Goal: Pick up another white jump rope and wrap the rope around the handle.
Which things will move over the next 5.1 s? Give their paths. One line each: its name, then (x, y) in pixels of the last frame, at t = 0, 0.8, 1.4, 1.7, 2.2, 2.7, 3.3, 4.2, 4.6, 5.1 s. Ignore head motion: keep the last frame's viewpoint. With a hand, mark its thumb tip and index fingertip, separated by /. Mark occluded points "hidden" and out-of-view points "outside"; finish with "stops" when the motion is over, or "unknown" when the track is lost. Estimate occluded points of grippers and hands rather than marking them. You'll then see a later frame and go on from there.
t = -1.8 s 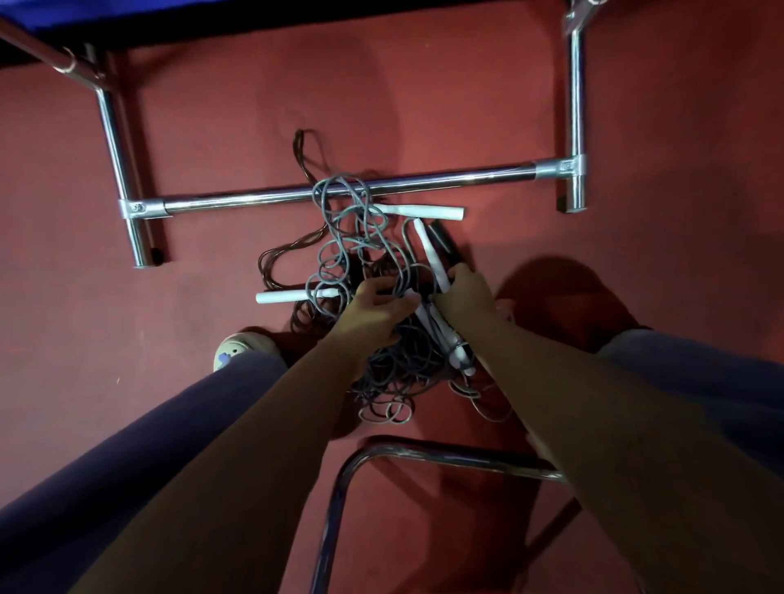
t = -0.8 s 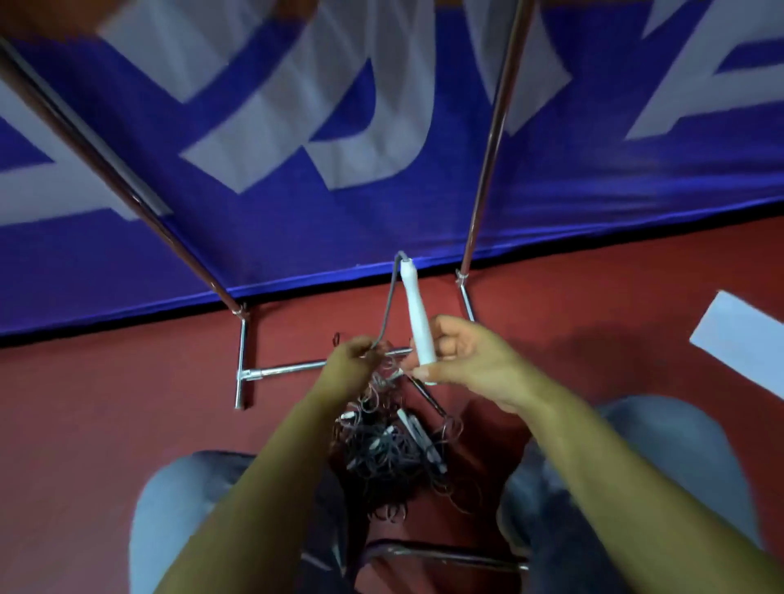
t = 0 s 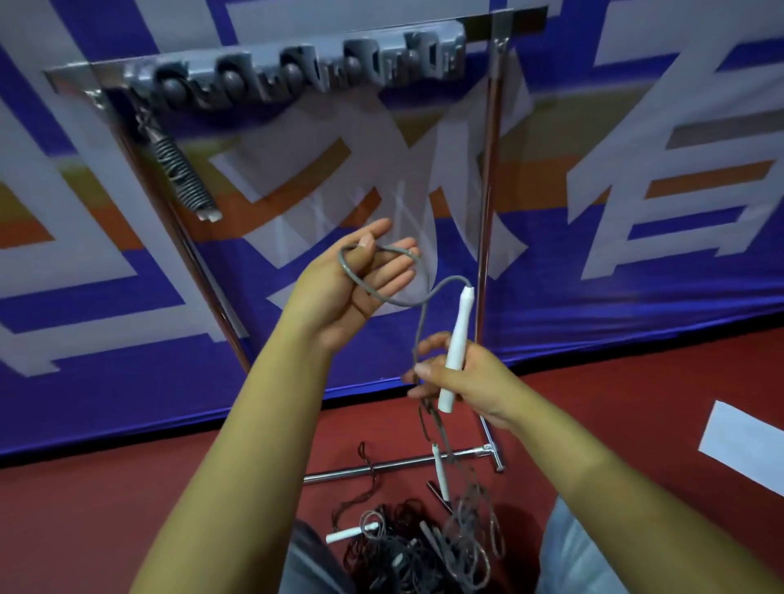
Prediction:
jump rope with white handles and grey cord: (457, 348) (507, 255) (488, 325) (460, 330) (458, 382) (451, 365) (441, 347) (441, 342) (476, 348) (511, 358)
left hand: (373, 236)/(391, 221) (398, 384)/(393, 401) (374, 322)/(382, 314) (395, 278)/(400, 267) (367, 216)/(370, 197) (419, 331)/(421, 260) (417, 277)/(441, 268) (427, 279)/(447, 286) (440, 287)/(451, 295) (427, 295)/(421, 304)
right hand: (415, 369)/(418, 356) (463, 269)/(473, 264) (462, 340)/(468, 340) (422, 346)/(411, 333) (431, 400)/(415, 397) (409, 344)/(400, 343) (420, 366)/(396, 364) (425, 343)/(391, 339) (437, 322)/(415, 307) (457, 333)/(462, 339)

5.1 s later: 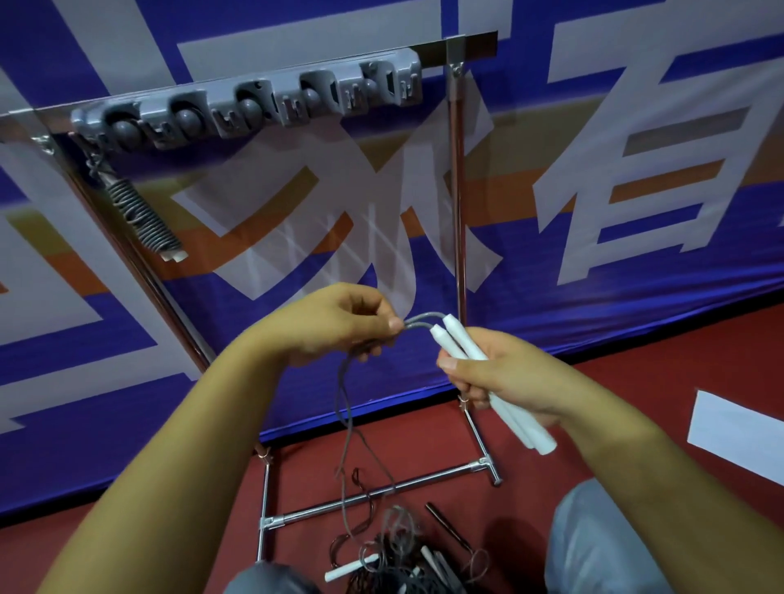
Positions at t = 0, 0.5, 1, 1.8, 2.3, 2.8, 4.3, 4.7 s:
jump rope with white handles and grey cord: (492, 385) (487, 352) (489, 311) (466, 326) (484, 319) (491, 307) (466, 327) (491, 301)
left hand: (403, 326)/(397, 336) (431, 359)/(447, 365) (455, 368)/(466, 377) (454, 425)/(452, 423) (403, 366)/(417, 373) (481, 400)/(497, 395) (473, 409)/(481, 426) (436, 375)/(488, 390)
right hand: (437, 362)/(442, 368) (451, 297)/(461, 314) (462, 255)/(474, 270) (450, 264)/(456, 268) (464, 268)/(473, 275) (481, 253)/(487, 266) (486, 254)/(483, 264) (517, 242)/(512, 253)

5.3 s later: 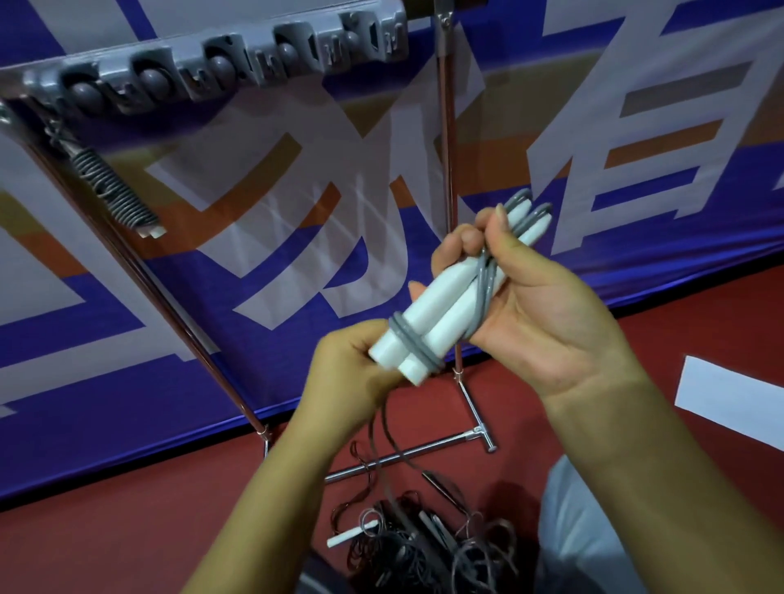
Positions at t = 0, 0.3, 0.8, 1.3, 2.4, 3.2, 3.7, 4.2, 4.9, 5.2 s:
jump rope with white handles and grey cord: (458, 295) (466, 339) (477, 304) (482, 296) (464, 297) (455, 358) (477, 316) (479, 307) (441, 322) (413, 347)
left hand: (430, 365)/(430, 354) (393, 348)/(383, 346) (411, 332)/(401, 353) unknown
right hand: (491, 215)/(481, 219) (465, 270)/(463, 280) (461, 262)/(461, 265) (474, 248)/(478, 256) (504, 225)/(499, 238) (453, 291)/(456, 296) (472, 272)/(469, 271) (476, 259)/(472, 261) (455, 298)/(462, 289) (439, 349)/(449, 327)

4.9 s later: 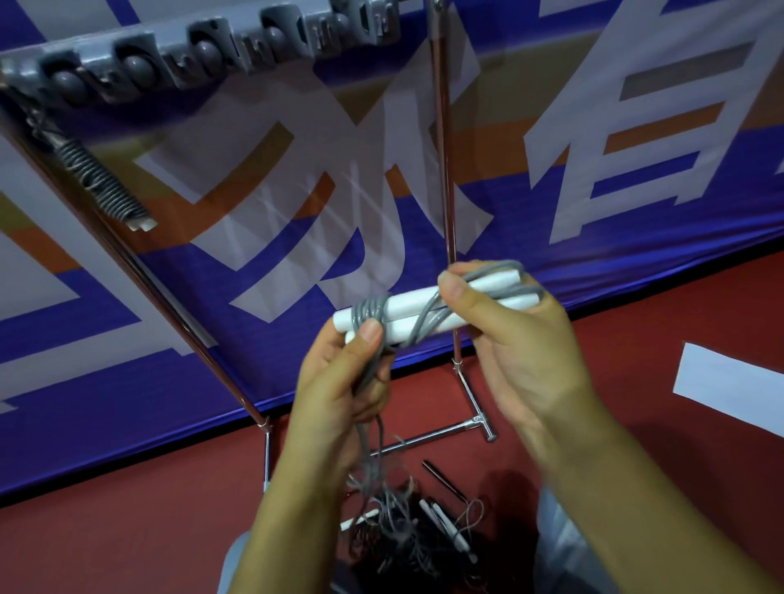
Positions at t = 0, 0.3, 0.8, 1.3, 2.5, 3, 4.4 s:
jump rope with white handles and grey cord: (434, 311) (405, 336) (427, 381) (434, 362) (451, 327) (449, 329) (454, 454)
left hand: (381, 322)/(391, 309) (361, 341)/(365, 330) (400, 342)/(395, 347) (417, 327)/(403, 316) (379, 346)/(390, 347) (412, 331)/(456, 365) (411, 385)/(424, 363)
right hand: (447, 286)/(455, 277) (432, 338)/(442, 315) (435, 417)/(400, 355) (457, 385)/(429, 327) (466, 354)/(442, 299) (472, 353)/(448, 296) (489, 442)/(422, 415)

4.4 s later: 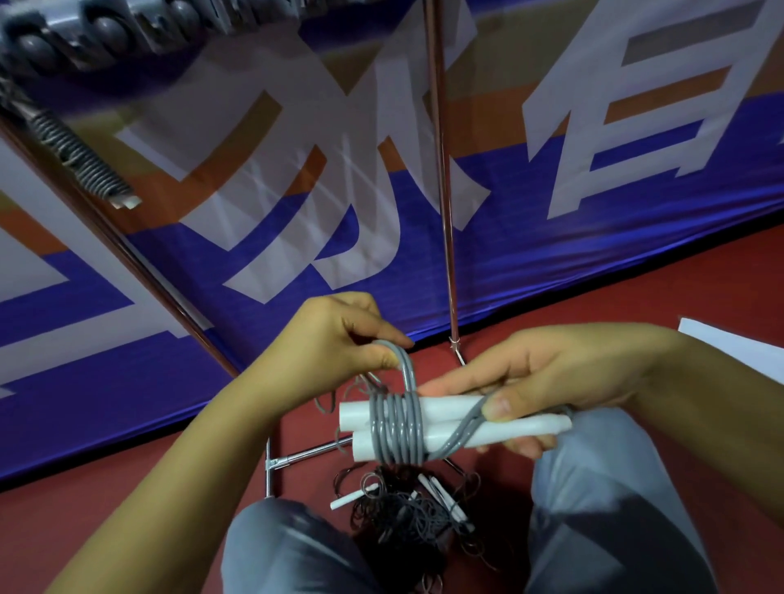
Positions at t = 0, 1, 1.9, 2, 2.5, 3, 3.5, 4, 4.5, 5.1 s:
jump rope with white handles and grey cord: (447, 426) (427, 350) (423, 341) (424, 339) (436, 304) (433, 306) (429, 308) (443, 305) (441, 411) (432, 401)
left hand: (404, 359)/(417, 337) (402, 351)/(405, 363) (392, 348)/(378, 306) (390, 345)/(375, 300) (385, 365)/(393, 375) (396, 336)/(421, 354) (376, 316)/(404, 322) (397, 367)/(405, 349) (404, 372)/(395, 370) (404, 363)/(385, 373)
right hand: (482, 413)/(415, 388) (445, 359)/(425, 323) (445, 355)/(413, 306) (447, 353)/(417, 304) (456, 324)/(440, 277) (451, 325)/(436, 276) (451, 333)/(424, 285) (479, 324)/(432, 284) (479, 397)/(412, 373) (449, 392)/(400, 373)

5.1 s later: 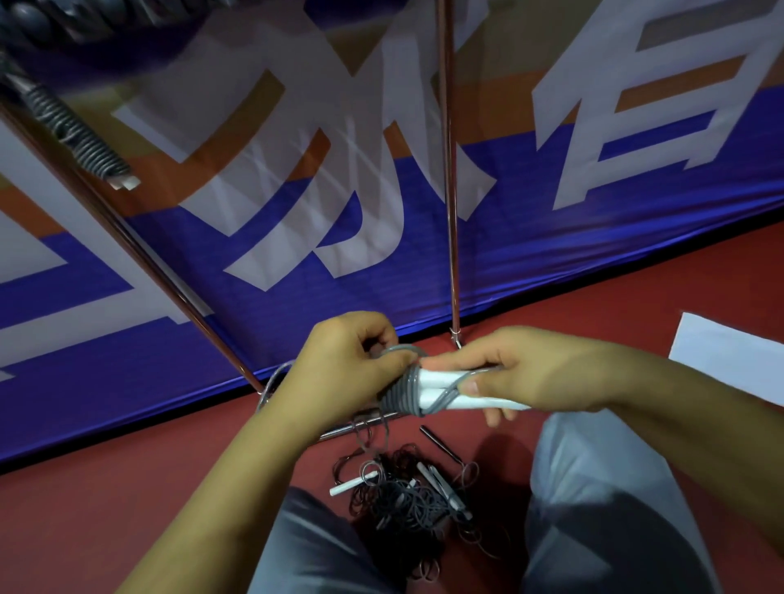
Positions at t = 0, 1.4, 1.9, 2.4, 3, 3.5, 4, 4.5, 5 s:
jump rope with white handles and grey cord: (439, 389) (428, 317) (434, 308) (437, 292) (435, 292) (432, 294) (433, 294) (438, 263) (434, 361)
left hand: (411, 351)/(391, 361) (399, 318)/(427, 362) (435, 357)/(445, 354) (398, 313)/(390, 329) (413, 297)/(416, 314) (419, 341)/(422, 331) (398, 334)/(372, 343) (385, 356)/(388, 328) (393, 366)/(389, 372)
right hand: (456, 381)/(407, 361) (443, 328)/(427, 298) (461, 326)/(439, 287) (456, 311)/(440, 275) (455, 310)/(449, 266) (455, 312)/(447, 270) (467, 312)/(448, 275) (495, 285)/(452, 248) (482, 340)/(421, 325)

